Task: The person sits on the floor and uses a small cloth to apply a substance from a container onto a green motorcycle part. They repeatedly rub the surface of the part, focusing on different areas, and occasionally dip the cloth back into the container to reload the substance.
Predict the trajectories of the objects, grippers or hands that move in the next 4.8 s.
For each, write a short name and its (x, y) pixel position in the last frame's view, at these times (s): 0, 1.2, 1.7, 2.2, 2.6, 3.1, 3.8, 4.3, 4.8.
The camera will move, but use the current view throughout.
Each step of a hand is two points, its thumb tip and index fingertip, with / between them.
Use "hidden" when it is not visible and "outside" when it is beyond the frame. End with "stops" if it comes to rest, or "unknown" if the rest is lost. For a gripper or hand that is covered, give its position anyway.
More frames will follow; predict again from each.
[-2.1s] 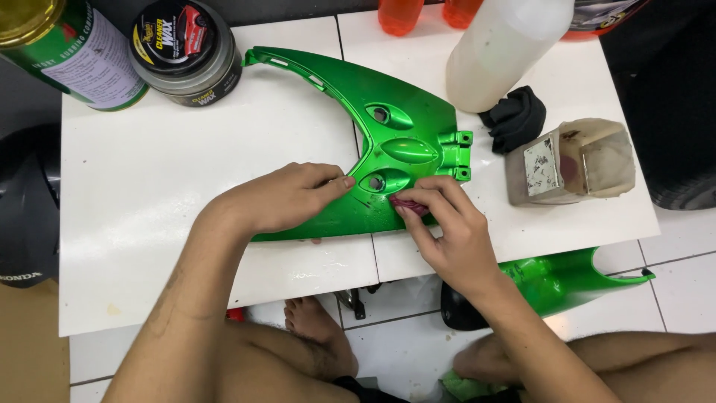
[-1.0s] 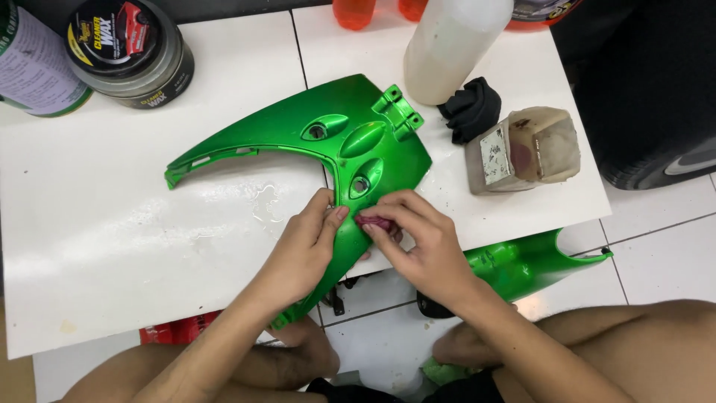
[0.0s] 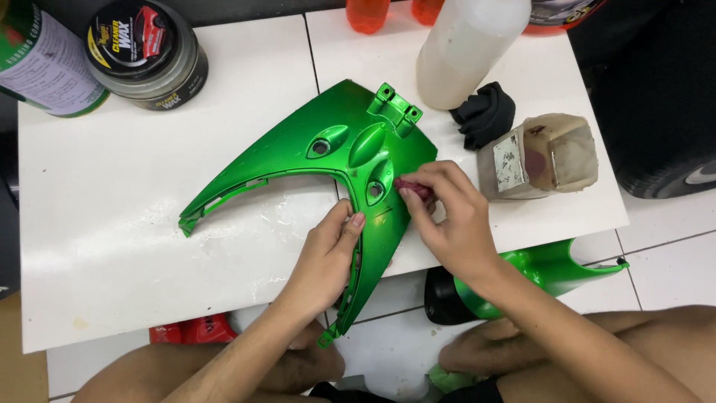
green V-shaped motorcycle fairing: (361, 154) (362, 117) (357, 107) (370, 106) (365, 101) (363, 101) (354, 92) (351, 90) (353, 95)
small magenta cloth wad: (413, 189) (370, 241) (371, 220) (395, 198) (361, 257) (371, 253) (373, 240) (353, 264) (359, 254)
left hand: (349, 216)/(366, 229) (351, 180)/(367, 188) (353, 177)/(371, 170) (361, 180)/(379, 170) (360, 176)/(373, 163) (365, 169)/(379, 164) (355, 161)/(366, 152) (350, 158)/(362, 149) (351, 166)/(363, 154)
right hand: (407, 188)/(401, 180) (367, 242)/(359, 236) (366, 220)/(358, 213) (391, 197)/(383, 189) (362, 260)/(350, 254) (370, 260)/(363, 245) (369, 236)/(366, 231) (349, 267)/(342, 259) (356, 253)/(348, 249)

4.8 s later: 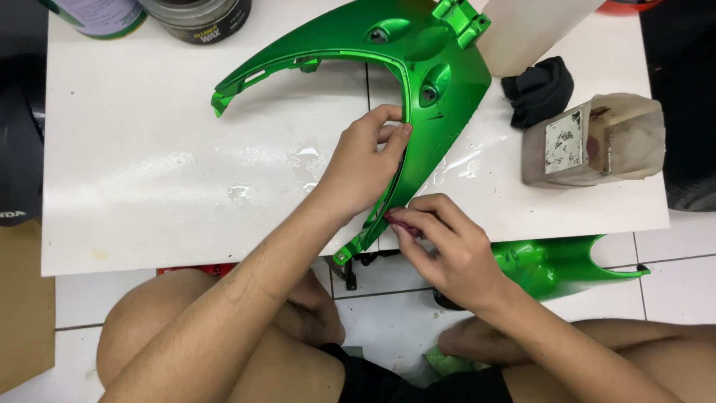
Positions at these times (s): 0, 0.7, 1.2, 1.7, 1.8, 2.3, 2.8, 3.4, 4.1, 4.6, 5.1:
green V-shaped motorcycle fairing: (416, 53) (422, 64) (423, 74) (434, 83) (436, 82) (456, 90) (437, 107) (432, 110) (428, 110) (424, 124) (419, 125)
small magenta cloth wad: (402, 222) (436, 188) (436, 184) (454, 185) (478, 160) (474, 169) (451, 190) (469, 178) (467, 185) (455, 194) (434, 193)
left hand: (402, 130)/(414, 120) (401, 144)/(417, 138) (397, 153)/(412, 151) (400, 162)/(411, 155) (409, 162)/(416, 148) (414, 160)/(414, 126) (397, 144)/(384, 157) (385, 129)/(370, 153) (393, 138)/(375, 138) (390, 149)/(369, 144) (378, 146)/(372, 131)
right hand: (397, 221)/(391, 215) (429, 184)/(427, 176) (431, 184)/(430, 173) (445, 182)/(446, 170) (470, 161)/(473, 147) (466, 167)/(467, 154) (447, 189)/(442, 178) (467, 177)/(461, 169) (465, 186)/(464, 182) (458, 196)/(454, 193) (438, 199)/(435, 196)

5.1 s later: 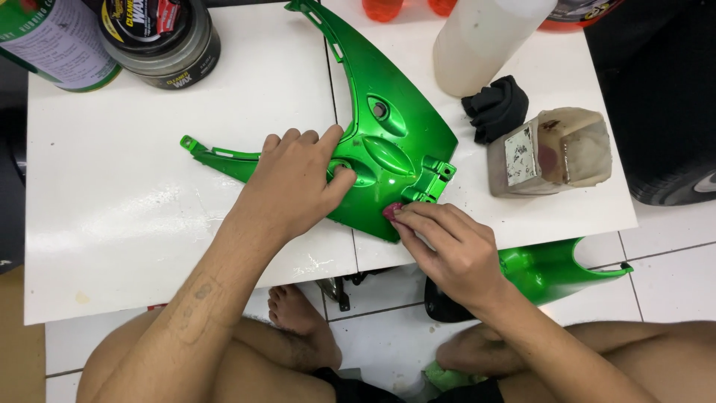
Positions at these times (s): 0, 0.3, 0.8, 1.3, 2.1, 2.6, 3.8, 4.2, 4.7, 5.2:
green V-shaped motorcycle fairing: (378, 148) (380, 155) (384, 159) (387, 164) (387, 169) (385, 174) (367, 183) (368, 184) (364, 187) (342, 196)
small magenta cloth wad: (394, 212) (388, 208) (378, 207) (407, 193) (437, 184) (421, 193) (392, 206) (403, 198) (420, 195) (419, 197)
left hand: (340, 171)/(335, 157) (362, 197)/(339, 162) (378, 237)/(342, 162) (374, 240)/(347, 158) (403, 263)/(371, 115) (437, 251)/(374, 130) (387, 299)/(380, 133) (382, 283)/(370, 134) (368, 280)/(370, 140) (327, 290)/(352, 151)
right hand: (399, 217)/(394, 214) (389, 213)/(388, 211) (376, 208)/(375, 205) (406, 194)/(398, 190) (431, 185)/(437, 178) (413, 192)/(414, 185) (401, 221)/(385, 212) (407, 206)/(401, 196) (419, 199)/(413, 193) (412, 198)/(410, 193)

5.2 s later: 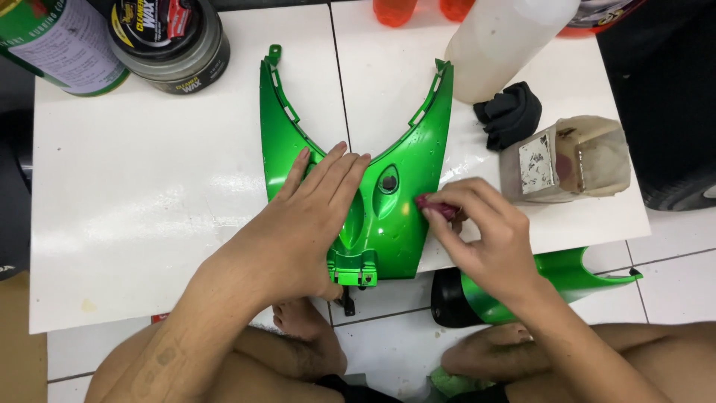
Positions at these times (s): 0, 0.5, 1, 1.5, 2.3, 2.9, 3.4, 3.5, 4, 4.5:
green V-shaped motorcycle fairing: (355, 204) (360, 213) (366, 232) (362, 232) (367, 229) (373, 197) (382, 190) (381, 190) (378, 186) (378, 182)
small magenta cloth wad: (435, 207) (422, 218) (432, 224) (421, 211) (420, 203) (446, 218) (444, 210) (439, 223) (424, 228) (390, 214)
left hand: (337, 299)/(366, 159) (359, 306)/(376, 163) (374, 320)/(384, 181) (371, 328)/(379, 183) (376, 326)/(384, 179) (397, 294)/(384, 143) (411, 285)/(394, 134) (406, 304)/(389, 133) (348, 280)/(350, 137) (337, 259)/(349, 142)
right hand: (428, 207)/(427, 203) (417, 221)/(414, 211) (428, 230)/(423, 218) (416, 218)/(407, 207) (420, 208)/(407, 197) (443, 222)/(435, 211) (442, 213)/(433, 204) (434, 230)/(425, 215) (428, 237)/(416, 223) (402, 228)/(390, 216)

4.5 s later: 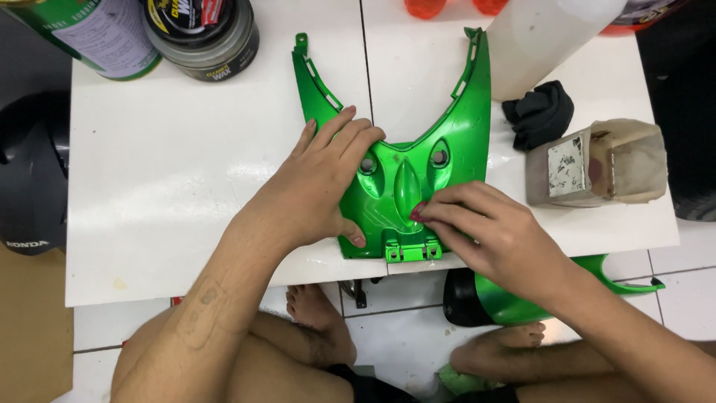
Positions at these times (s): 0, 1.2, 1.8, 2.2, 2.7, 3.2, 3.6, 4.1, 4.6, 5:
green V-shaped motorcycle fairing: (406, 180) (400, 184) (404, 189) (406, 187) (404, 181) (404, 186) (397, 196) (388, 197) (390, 196) (374, 205)
small magenta cloth wad: (420, 213) hidden (403, 178) (439, 193) (440, 189) (440, 198) (444, 196) (468, 209) (452, 216) (453, 216)
left hand: (360, 253)/(380, 139) (355, 232)/(381, 142) (353, 233)/(382, 148) (356, 238)/(387, 146) (413, 291)/(394, 130) (408, 281)/(400, 142) (393, 291)/(400, 154) (381, 295)/(393, 154) (447, 250)/(399, 169) (415, 275)/(384, 182)
right hand: (430, 227)/(420, 214) (381, 212)/(373, 203) (420, 186)/(403, 173) (451, 205)/(442, 186) (448, 192)/(439, 182) (449, 203)/(441, 195) (454, 200)/(444, 189) (462, 210)/(455, 200) (455, 220)/(445, 206) (448, 222)/(444, 207)

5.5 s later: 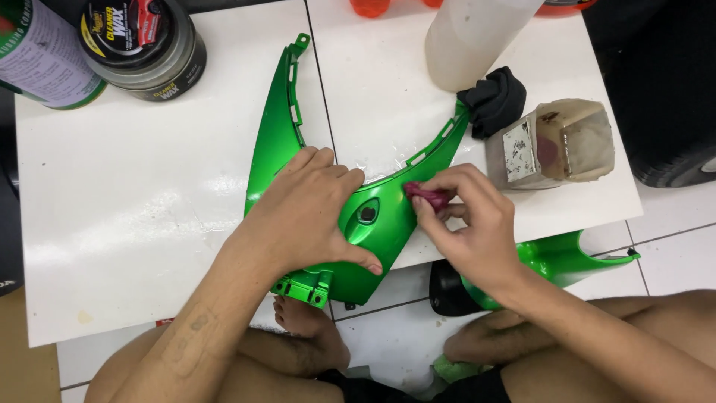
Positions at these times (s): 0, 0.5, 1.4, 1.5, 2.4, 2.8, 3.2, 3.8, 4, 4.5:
green V-shaped motorcycle fairing: (329, 222) (325, 214) (307, 219) (306, 218) (301, 215) (305, 214) (316, 210) (314, 213) (315, 211) (330, 207)
small magenta cloth wad: (426, 196) (401, 222) (432, 208) (434, 209) (454, 195) (451, 210) (454, 196) (450, 190) (447, 194) (453, 187)
left hand: (383, 284)/(343, 206) (378, 266)/(342, 197) (364, 272)/(325, 212) (369, 269)/(316, 215) (366, 274)/(312, 213) (371, 267)/(313, 213) (381, 261)/(338, 192) (381, 249)/(352, 184) (381, 247)/(354, 179) (403, 235)/(367, 188)
right hand: (420, 197)/(425, 192) (394, 228)/(396, 220) (422, 208)/(433, 208) (426, 210)/(435, 210) (444, 195)/(450, 192) (441, 214)/(443, 210) (446, 198)/(452, 198) (440, 189)/(446, 190) (440, 194)/(442, 192) (445, 187)/(445, 183)

